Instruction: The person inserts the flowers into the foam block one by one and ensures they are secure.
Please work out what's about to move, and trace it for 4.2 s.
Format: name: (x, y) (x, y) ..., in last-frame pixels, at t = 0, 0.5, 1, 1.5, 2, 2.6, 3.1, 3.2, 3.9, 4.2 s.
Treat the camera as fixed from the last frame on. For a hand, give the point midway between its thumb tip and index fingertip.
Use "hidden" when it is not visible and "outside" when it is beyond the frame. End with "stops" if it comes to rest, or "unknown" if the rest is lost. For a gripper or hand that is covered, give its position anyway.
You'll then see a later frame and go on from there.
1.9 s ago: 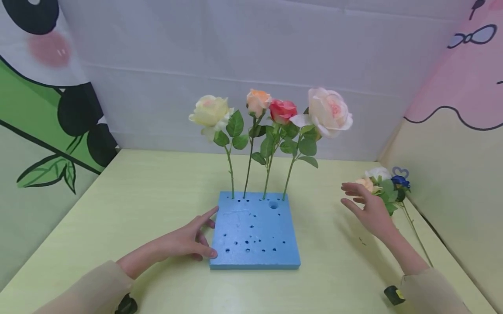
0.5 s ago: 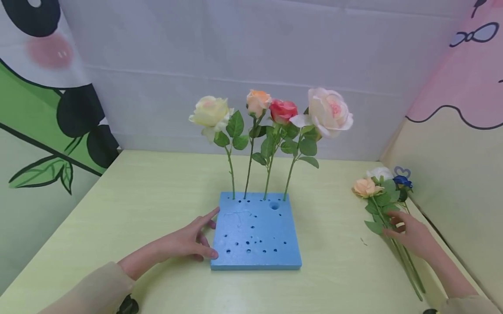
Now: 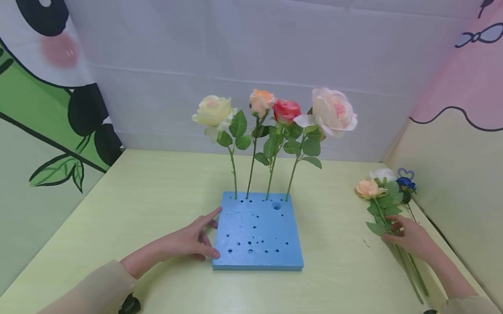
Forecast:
large peach rose with green stem: (383, 217) (383, 219) (374, 220) (370, 217) (363, 208) (356, 181) (361, 165) (363, 162) (336, 160) (319, 157)
right hand: (375, 226) (375, 230) (369, 230) (365, 226) (358, 219) (348, 197) (344, 188) (344, 187) (311, 189) (296, 190)

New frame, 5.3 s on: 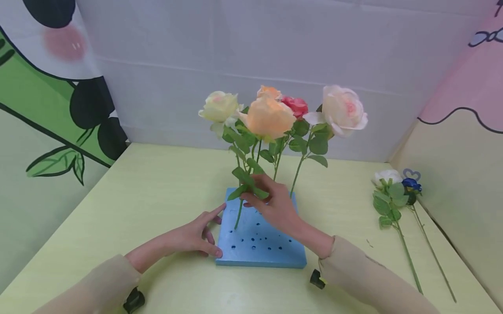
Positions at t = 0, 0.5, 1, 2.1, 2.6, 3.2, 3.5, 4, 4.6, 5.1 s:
large peach rose with green stem: (253, 166) (241, 162) (235, 163) (234, 161) (234, 162) (220, 162) (224, 162) stops
right hand: (236, 189) (228, 191) (223, 194) (227, 195) (225, 198) (220, 197) (221, 207) (222, 211) stops

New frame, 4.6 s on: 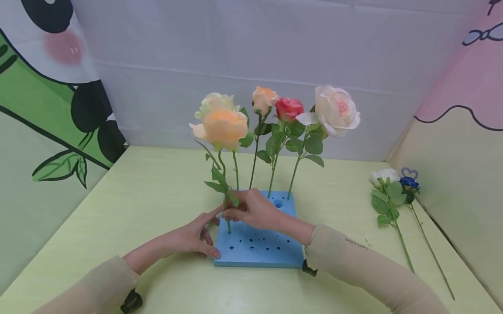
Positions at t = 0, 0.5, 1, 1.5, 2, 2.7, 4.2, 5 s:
right hand: (218, 214) (219, 216) (218, 216) (218, 216) (218, 215) (221, 213) (326, 189) (365, 185)

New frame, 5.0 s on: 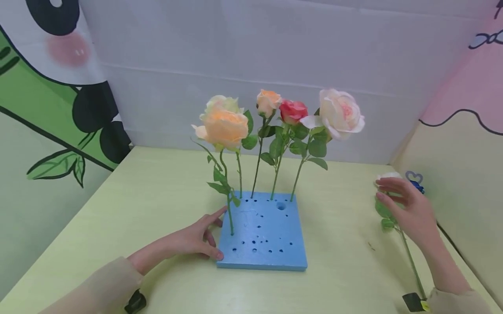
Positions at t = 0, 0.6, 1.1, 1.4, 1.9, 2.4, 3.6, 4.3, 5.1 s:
white rose with green stem: (387, 208) (387, 208) (387, 208) (387, 208) (387, 208) (387, 208) (393, 210) (392, 178) (415, 137)
right hand: (370, 188) (388, 196) (395, 200) (394, 206) (392, 221) (390, 226) (388, 227) (380, 198) (382, 177)

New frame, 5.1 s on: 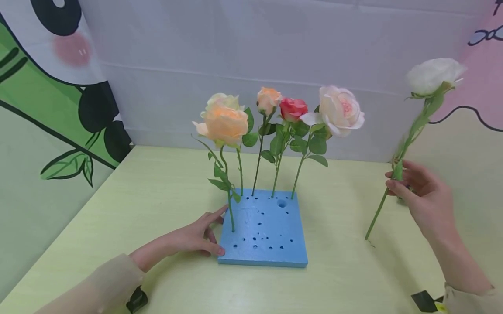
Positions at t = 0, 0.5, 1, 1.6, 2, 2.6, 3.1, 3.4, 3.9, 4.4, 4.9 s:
white rose with green stem: (413, 131) (395, 120) (344, 124) (309, 132) (291, 141) (284, 147) (284, 148) (281, 149) (276, 150) (277, 152) (277, 154)
right hand: (382, 174) (360, 173) (315, 178) (284, 183) (270, 185) (263, 190) (263, 192) (262, 191) (259, 207) (259, 212) (259, 214)

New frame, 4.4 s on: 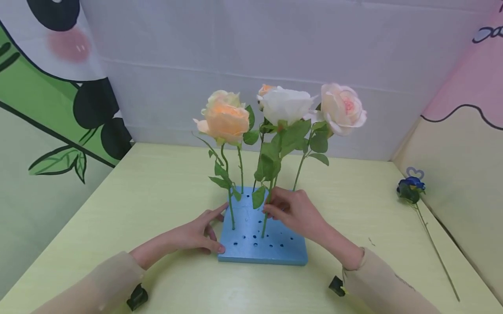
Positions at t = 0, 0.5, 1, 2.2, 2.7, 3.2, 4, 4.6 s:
right hand: (259, 211) (259, 213) (258, 214) (261, 213) (267, 212) (289, 207) (338, 202) (385, 205)

